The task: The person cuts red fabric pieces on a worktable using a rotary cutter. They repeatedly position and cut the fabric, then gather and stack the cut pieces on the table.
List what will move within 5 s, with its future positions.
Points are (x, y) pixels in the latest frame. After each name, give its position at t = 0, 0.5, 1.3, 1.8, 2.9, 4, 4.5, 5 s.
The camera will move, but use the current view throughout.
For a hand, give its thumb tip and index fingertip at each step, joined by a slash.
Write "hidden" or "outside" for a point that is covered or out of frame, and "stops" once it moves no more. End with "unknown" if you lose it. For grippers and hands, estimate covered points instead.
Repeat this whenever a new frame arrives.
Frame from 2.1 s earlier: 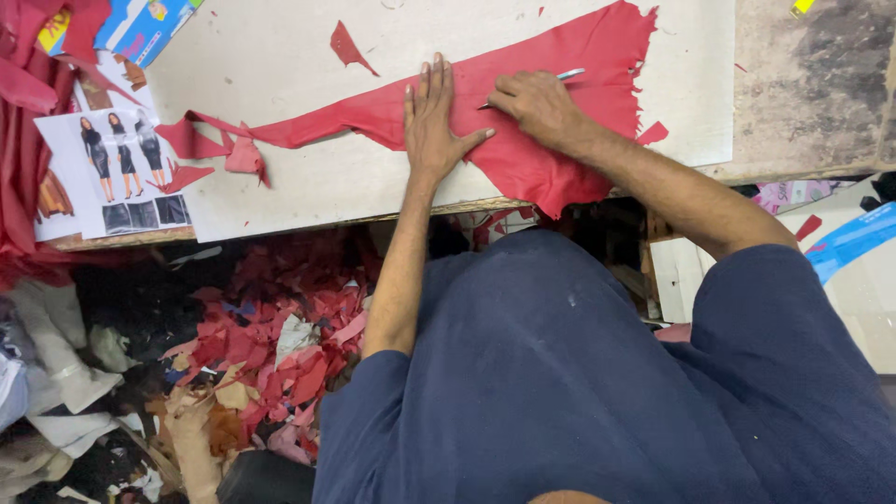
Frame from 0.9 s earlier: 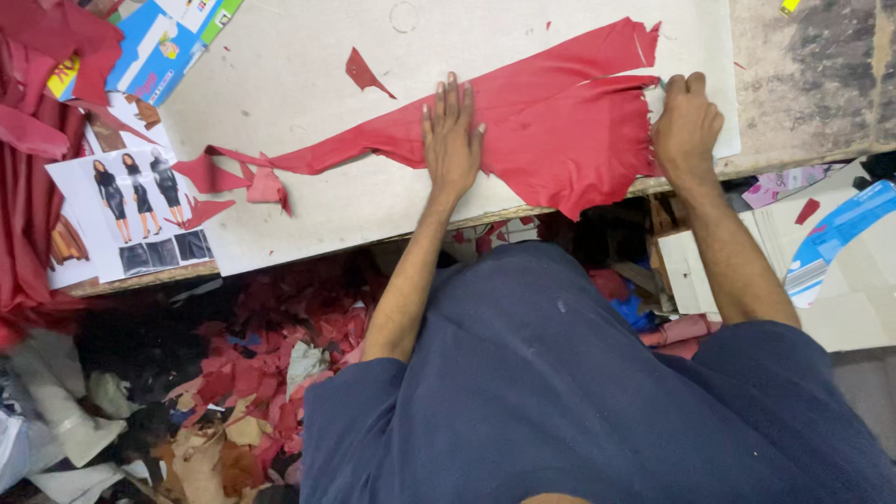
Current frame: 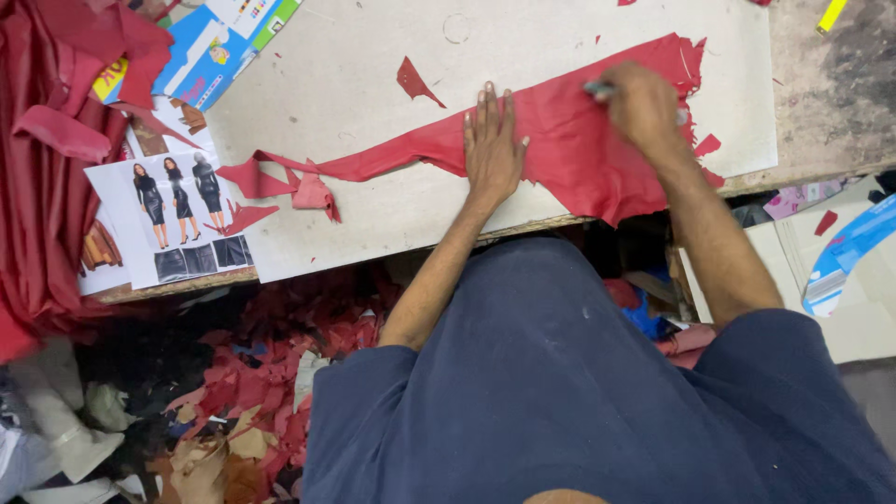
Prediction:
light blue cutter knife: (599, 88) (551, 103) (479, 124) (471, 144) (534, 96) (444, 212) (504, 97) (686, 24)
tapered red fabric piece: (595, 147) (614, 146) (611, 141) (606, 147) (623, 150) (624, 147) (624, 147) (616, 154)
short tapered red fabric strip: hidden hidden hidden hidden hidden (492, 140) (467, 126) hidden
left hand: (520, 137)/(500, 91) (399, 149)/(367, 139) (373, 160)/(339, 156) (363, 143)/(342, 153) (364, 143)/(344, 144) (370, 132)/(360, 142) (470, 177)/(461, 168) (434, 174)/(431, 171)

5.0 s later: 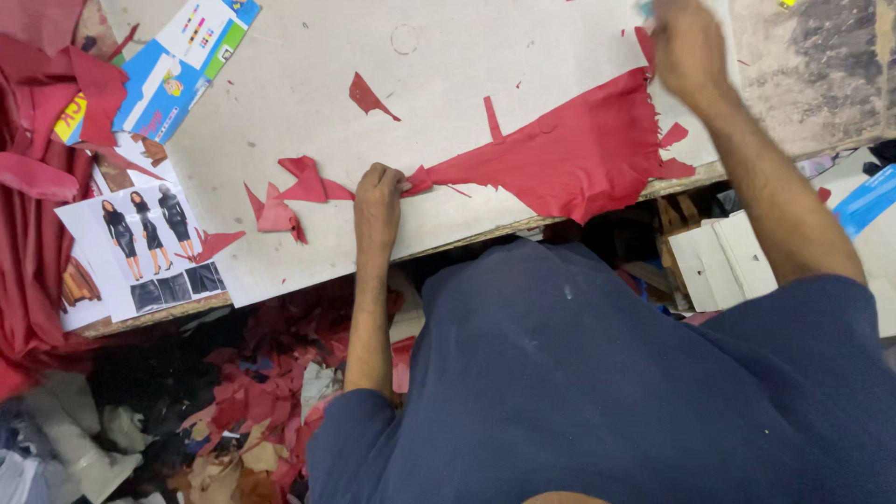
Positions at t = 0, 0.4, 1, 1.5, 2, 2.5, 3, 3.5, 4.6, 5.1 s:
light blue cutter knife: (645, 10) (635, 76) (571, 66) (582, 38) (564, 92) (500, 98) (662, 45) (634, 130) (734, 52) (542, 82)
tapered red fabric piece: (581, 151) (563, 157) (513, 136) (501, 133) (516, 143) (534, 131) (521, 138) (522, 146) (527, 145) (546, 165)
left hand: (404, 183)/(401, 182) (424, 177)/(397, 164) (385, 132)/(378, 94) (642, 123)/(576, 67) (465, 158)/(424, 122) (469, 175)/(414, 129) (455, 166)/(391, 127) (448, 149)/(385, 120) (469, 177)/(427, 134) (403, 143)/(401, 132)
right hand: (647, 50)/(621, 42) (610, 111)/(621, 77) (558, 76)/(562, 53) (581, 54)/(590, 43) (539, 102)/(533, 99) (458, 151)/(451, 147) (636, 56)/(630, 52) (635, 147)/(629, 133) (655, 84)/(650, 79) (530, 98)/(530, 81)

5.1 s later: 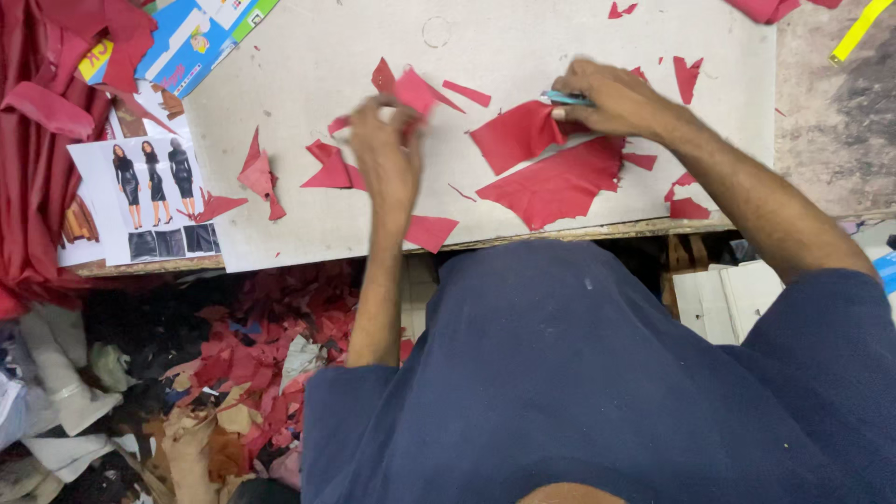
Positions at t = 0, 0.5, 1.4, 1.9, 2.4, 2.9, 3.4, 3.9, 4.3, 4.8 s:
light blue cutter knife: (567, 98) (637, 70) (769, 16) stops
tapered red fabric piece: (560, 182) (577, 181) (612, 255) hidden hidden hidden hidden hidden hidden hidden
arched jagged red fabric piece: hidden hidden hidden hidden hidden outside (433, 222) (393, 93) (386, 99) (485, 117)
red fabric rectangle: (518, 134) (598, 82) outside stops
left hand: (420, 136)/(419, 125) (554, 203)/(553, 188) (609, 316)/(647, 287) (462, 108)/(448, 56) (502, 240)/(538, 233) outside (381, 232)/(395, 217) outside (371, 135)/(336, 117) (420, 231)/(375, 176)

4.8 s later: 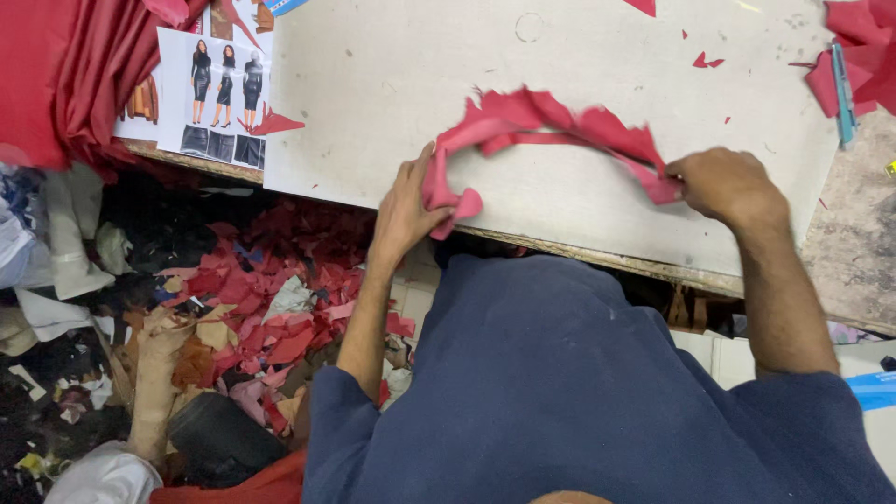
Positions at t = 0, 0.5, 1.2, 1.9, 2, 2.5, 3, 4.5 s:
arched jagged red fabric piece: (546, 123) (578, 161) (623, 18) (564, 127) (567, 128) (547, 125) (555, 128) (569, 132)
left hand: (450, 210)/(427, 145) (431, 232)/(439, 189) (466, 2)/outside (513, 177)/(516, 122) (528, 135)/(515, 86) (474, 89)/(433, 54) (459, 92)/(421, 57) (505, 162)/(487, 102)
right hand: (682, 190)/(662, 177) (534, 159)/(517, 147) (856, 139)/(868, 108) (669, 218)/(717, 187) (646, 186)/(680, 177) (662, 170)/(673, 178) (670, 179)/(697, 173) (704, 143)/(743, 93)

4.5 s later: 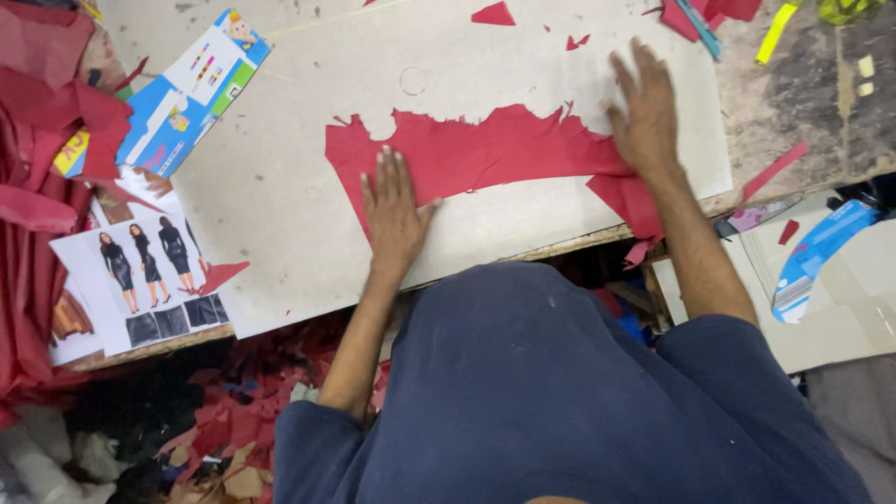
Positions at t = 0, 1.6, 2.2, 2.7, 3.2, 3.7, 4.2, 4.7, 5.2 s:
light blue cutter knife: (700, 28) (780, 146) (784, 138) (687, 154) (583, 171) (463, 191) (419, 164) (437, 213) (452, 252)
arched jagged red fabric piece: (490, 151) (487, 153) (487, 153) (487, 153) (487, 153) (502, 144) (508, 148) hidden hidden
left hand: (445, 197)/(401, 153) (304, 213)/(302, 195) (304, 220)/(293, 196) (314, 220)/(300, 195) (345, 164)/(306, 144) (367, 114)/(357, 114) (378, 115)/(367, 105) unknown
right hand: (603, 103)/(614, 51) (779, 155)/(789, 155) (767, 163)/(788, 161) unknown

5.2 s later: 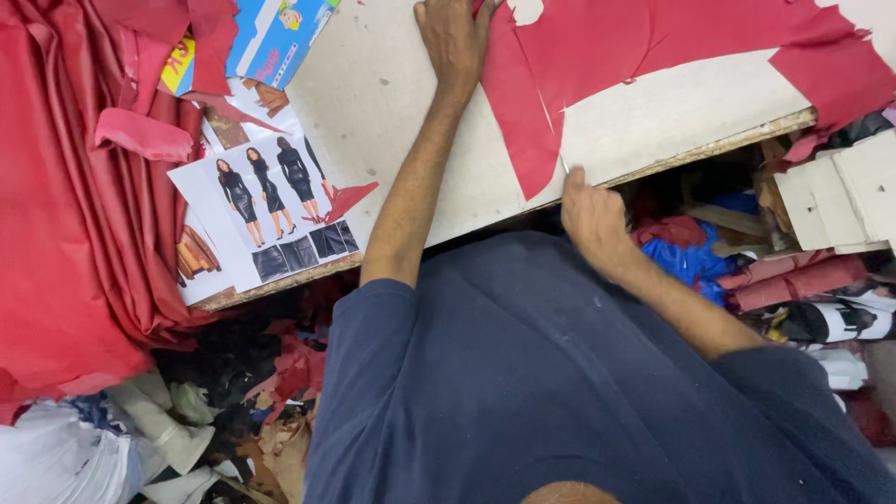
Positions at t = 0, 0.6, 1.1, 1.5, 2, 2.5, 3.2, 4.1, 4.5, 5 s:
light blue cutter knife: (567, 168) (605, 142) (670, 55) outside (483, 17) (538, 42) (607, 73) (604, 18) outside (694, 15)
arched jagged red fabric piece: hidden (662, 36) (670, 20) (670, 20) (670, 20) (670, 20) (678, 28) (672, 29) (646, 46) (661, 30)
right hand: (574, 182)/(579, 176) (548, 177)/(533, 170) (631, 67)/(612, 57) (515, 3)/outside (476, 22)/(486, 1) unknown

